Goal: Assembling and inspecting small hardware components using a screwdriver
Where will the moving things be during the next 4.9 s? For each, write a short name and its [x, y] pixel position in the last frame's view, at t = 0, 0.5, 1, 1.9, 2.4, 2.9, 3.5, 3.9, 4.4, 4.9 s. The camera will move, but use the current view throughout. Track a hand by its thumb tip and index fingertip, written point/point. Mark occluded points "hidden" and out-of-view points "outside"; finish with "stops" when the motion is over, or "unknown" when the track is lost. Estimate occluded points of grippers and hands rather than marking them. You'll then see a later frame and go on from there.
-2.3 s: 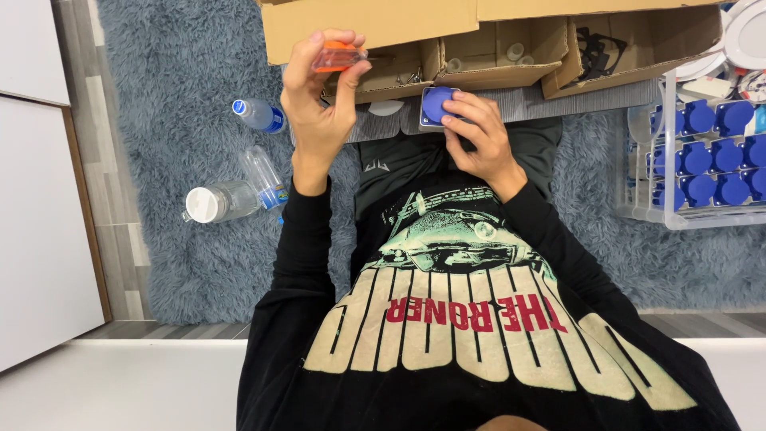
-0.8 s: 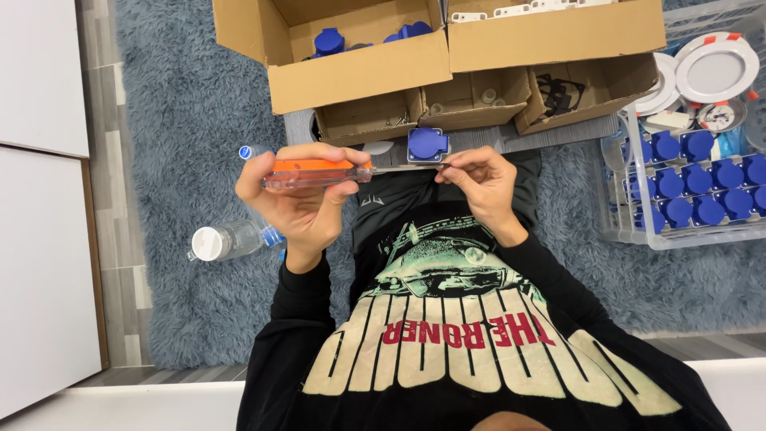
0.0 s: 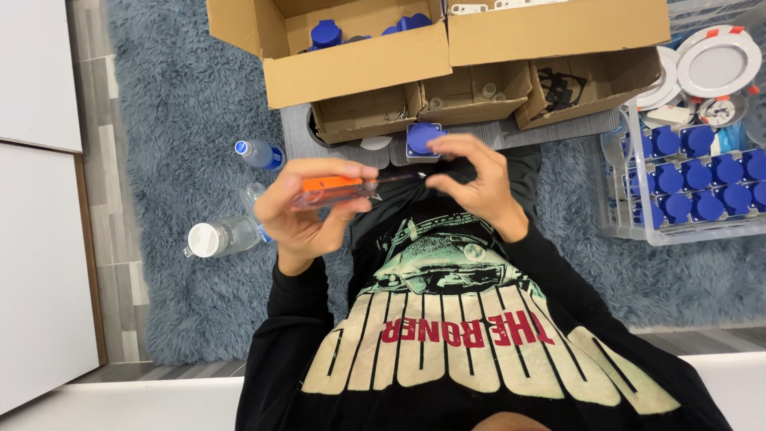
orange-handled screwdriver: [341, 189] [330, 156] [360, 144] [404, 128] [408, 129] [413, 132] [408, 132] [409, 128] [408, 126] [413, 132]
small metal screw: [421, 175] [397, 151] [407, 156] hidden hidden hidden hidden hidden hidden hidden
left hand: [366, 203]/[292, 172] [358, 169]/[284, 135] [382, 148]/[335, 114] [397, 122]/[427, 93] [397, 119]/[425, 93] [415, 123]/[433, 100] [393, 124]/[429, 100] [393, 118]/[426, 95] [392, 119]/[425, 95] [409, 134]/[440, 96]
right hand: [420, 179]/[430, 150] [412, 151]/[422, 144] [430, 162]/[439, 154] [425, 168]/[440, 151] stops

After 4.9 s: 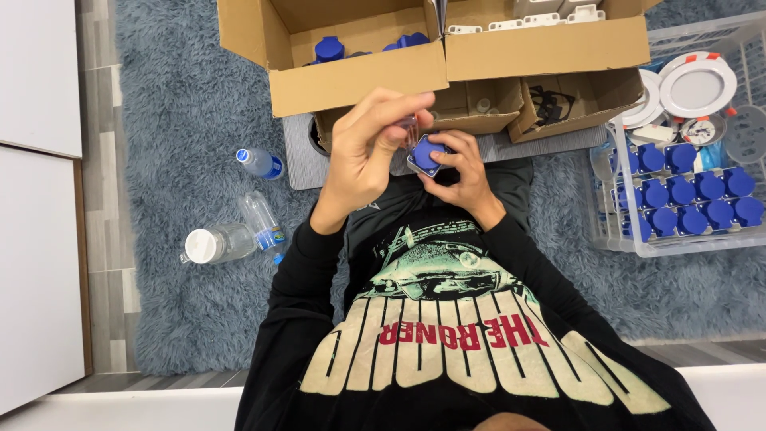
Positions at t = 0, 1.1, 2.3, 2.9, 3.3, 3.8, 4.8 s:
orange-handled screwdriver: [408, 129] [403, 122] [410, 140] [406, 141] [406, 141] [398, 145] [407, 142]
left hand: [404, 131]/[434, 97] [395, 122]/[423, 87] [424, 156]/[430, 112] [427, 154]/[429, 111] [408, 145]/[433, 116] [405, 144]/[431, 115] [396, 150]/[422, 125]
right hand: [418, 173]/[430, 154] [419, 173]/[430, 154] [420, 173]/[432, 154] [420, 173]/[431, 154] [420, 173]/[432, 154] [422, 175]/[434, 156] [419, 177]/[446, 141]

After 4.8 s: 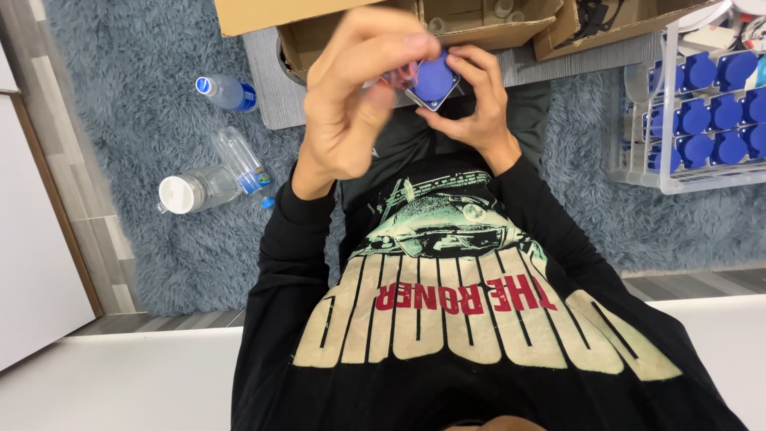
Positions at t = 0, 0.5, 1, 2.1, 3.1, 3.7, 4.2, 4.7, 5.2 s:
orange-handled screwdriver: [399, 74] [402, 75] [401, 77] [405, 77] [401, 71] [408, 79] [392, 104] [456, 188] hidden
blue-capped socket with white housing: [432, 81] [433, 81] [434, 80] [434, 77] [433, 78] [432, 77] [436, 78] [432, 79] [437, 126]
left hand: [382, 87]/[422, 45] [389, 79]/[436, 43] [389, 82]/[416, 39] [425, 80]/[419, 32] [406, 80]/[414, 18] [414, 86]/[427, 33] [419, 131]/[404, 58] [465, 198]/[481, 175] [414, 159]/[419, 109]
right hand: [417, 107]/[453, 58] [417, 107]/[452, 58] [419, 108]/[454, 59] [420, 107]/[454, 57] [420, 104]/[453, 53] [420, 104]/[451, 54] [421, 104]/[451, 55] [422, 105]/[448, 53] [436, 152]/[455, 95]

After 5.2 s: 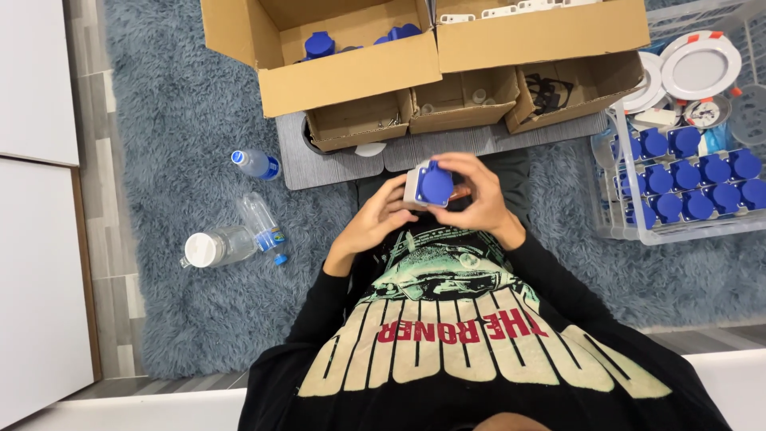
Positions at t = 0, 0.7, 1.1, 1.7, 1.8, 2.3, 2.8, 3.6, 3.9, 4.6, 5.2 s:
blue-capped socket with white housing: [429, 187] [422, 189] [426, 183] [431, 197] [429, 198] [431, 193] [423, 195] [425, 195] [430, 196] [426, 202] [431, 197]
left hand: [411, 215]/[414, 175] [419, 210]/[411, 155] [438, 210]/[413, 163] [429, 232]/[413, 160] [425, 224]/[417, 163] [428, 217]/[424, 179] [426, 217]/[413, 163] [427, 226]/[413, 163] [435, 230]/[421, 174] [421, 221]/[414, 167] [434, 232]/[416, 167]
right hand: [428, 207]/[441, 162] [428, 222]/[438, 161] [443, 194]/[427, 163] [438, 223]/[434, 176] [439, 222]/[431, 178] [445, 197]/[437, 163] [431, 223]/[432, 184] [432, 221]/[433, 179] [443, 209]/[435, 161] [439, 219]/[430, 202] [434, 212]/[437, 163]

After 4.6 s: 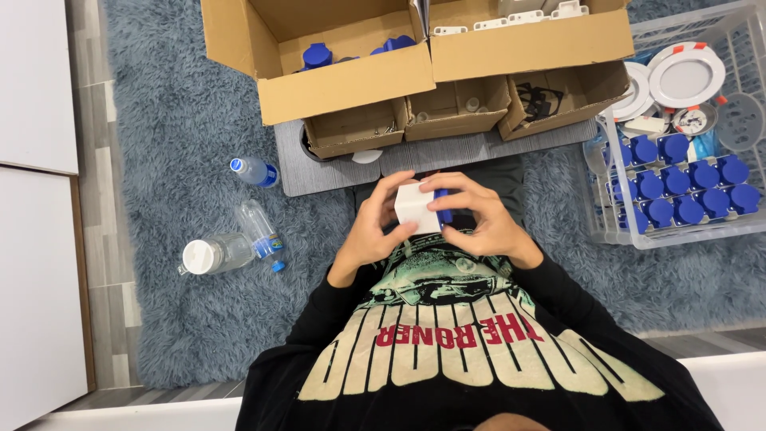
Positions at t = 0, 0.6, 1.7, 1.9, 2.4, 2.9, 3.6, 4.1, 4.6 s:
left hand: [418, 226]/[411, 174] [431, 236]/[413, 172] [425, 225]/[409, 168] [419, 218]/[412, 173] [432, 229]/[415, 176] [423, 222]/[414, 173] [428, 225]/[412, 169] [434, 230]/[421, 184] [430, 226]/[430, 198]
right hand: [436, 224]/[427, 206] [431, 217]/[433, 169] [428, 223]/[427, 172] [430, 224]/[423, 185] [435, 208]/[431, 170] [433, 221]/[425, 196] [429, 223]/[427, 181] [432, 229]/[430, 171] [435, 217]/[434, 178]

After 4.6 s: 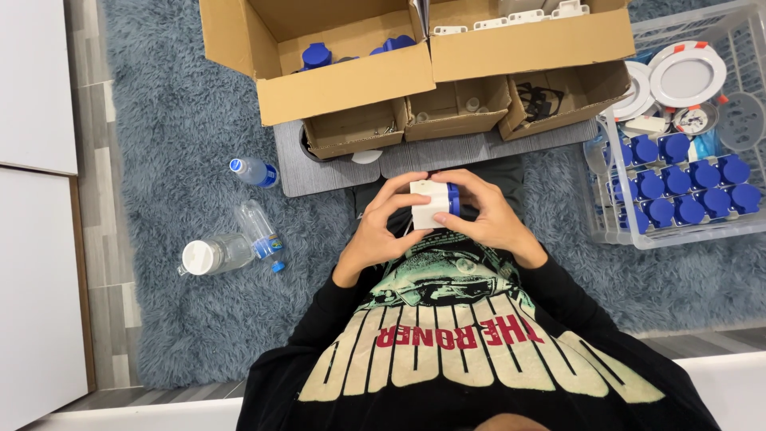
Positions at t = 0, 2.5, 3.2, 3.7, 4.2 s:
left hand: [431, 228]/[430, 199] [443, 228]/[447, 211] [323, 58]/[303, 20] [334, 68]/[329, 50] unknown

